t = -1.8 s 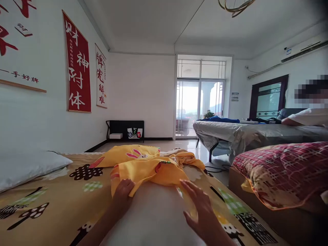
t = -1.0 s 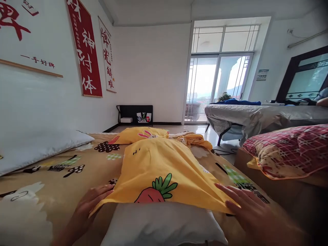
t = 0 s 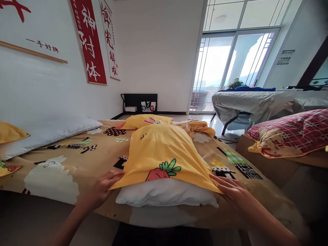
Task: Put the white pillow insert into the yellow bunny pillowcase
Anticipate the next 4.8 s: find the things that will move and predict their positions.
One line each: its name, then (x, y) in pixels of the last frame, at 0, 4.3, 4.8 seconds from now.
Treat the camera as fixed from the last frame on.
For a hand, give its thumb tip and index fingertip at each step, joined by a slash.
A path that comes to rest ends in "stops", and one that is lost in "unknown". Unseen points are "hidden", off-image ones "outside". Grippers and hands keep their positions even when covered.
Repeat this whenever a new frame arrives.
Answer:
yellow bunny pillowcase: (163, 156) (164, 132) (164, 132)
white pillow insert: (165, 193) (166, 152) (166, 160)
left hand: (115, 183)/(125, 177) (156, 130)/(156, 126) (176, 140)/(170, 144)
right hand: (218, 190)/(208, 182) (176, 146)/(175, 147) (177, 151)/(177, 150)

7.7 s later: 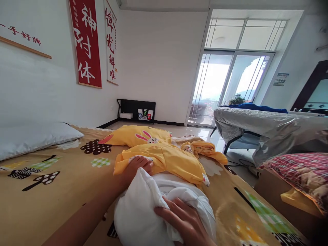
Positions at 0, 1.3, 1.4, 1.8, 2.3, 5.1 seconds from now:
yellow bunny pillowcase: (163, 161) (160, 158) (160, 156) (168, 152) (176, 151) (149, 163)
white pillow insert: (159, 206) (166, 206) (166, 204) (189, 202) (203, 210) hidden
left hand: (150, 171)/(153, 165) (124, 171)/(126, 167) (123, 175)/(126, 175) (155, 173)/(155, 169) (173, 169)/(177, 170) (166, 184)/(166, 179)
right hand: (164, 235)/(156, 208) (165, 171)/(161, 170) (167, 170)/(162, 169) (199, 172)/(193, 166) (225, 198)/(226, 182) unknown

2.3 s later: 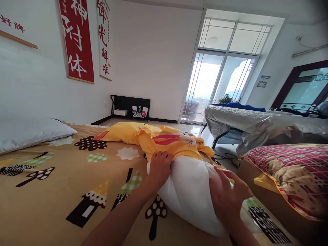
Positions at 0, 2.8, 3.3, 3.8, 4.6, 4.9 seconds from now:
yellow bunny pillowcase: (169, 144) (145, 153) (132, 145) (132, 146) (128, 143) (121, 147)
white pillow insert: (191, 191) hidden hidden (133, 205) (127, 182) (124, 193)
left hand: (167, 159)/(170, 161) (161, 170)/(161, 166) (100, 131)/(100, 133) (128, 172)/(133, 168) (120, 169)/(120, 171) (112, 169)/(109, 173)

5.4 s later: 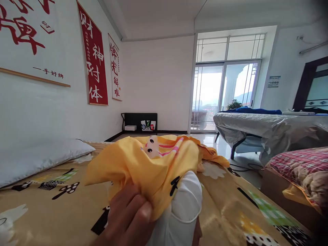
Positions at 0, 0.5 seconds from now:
yellow bunny pillowcase: (149, 164) (180, 161)
white pillow insert: (180, 208) (174, 193)
left hand: (148, 199)/(150, 217) (139, 177)/(136, 190)
right hand: (162, 218)/(178, 213) (145, 199)/(150, 176)

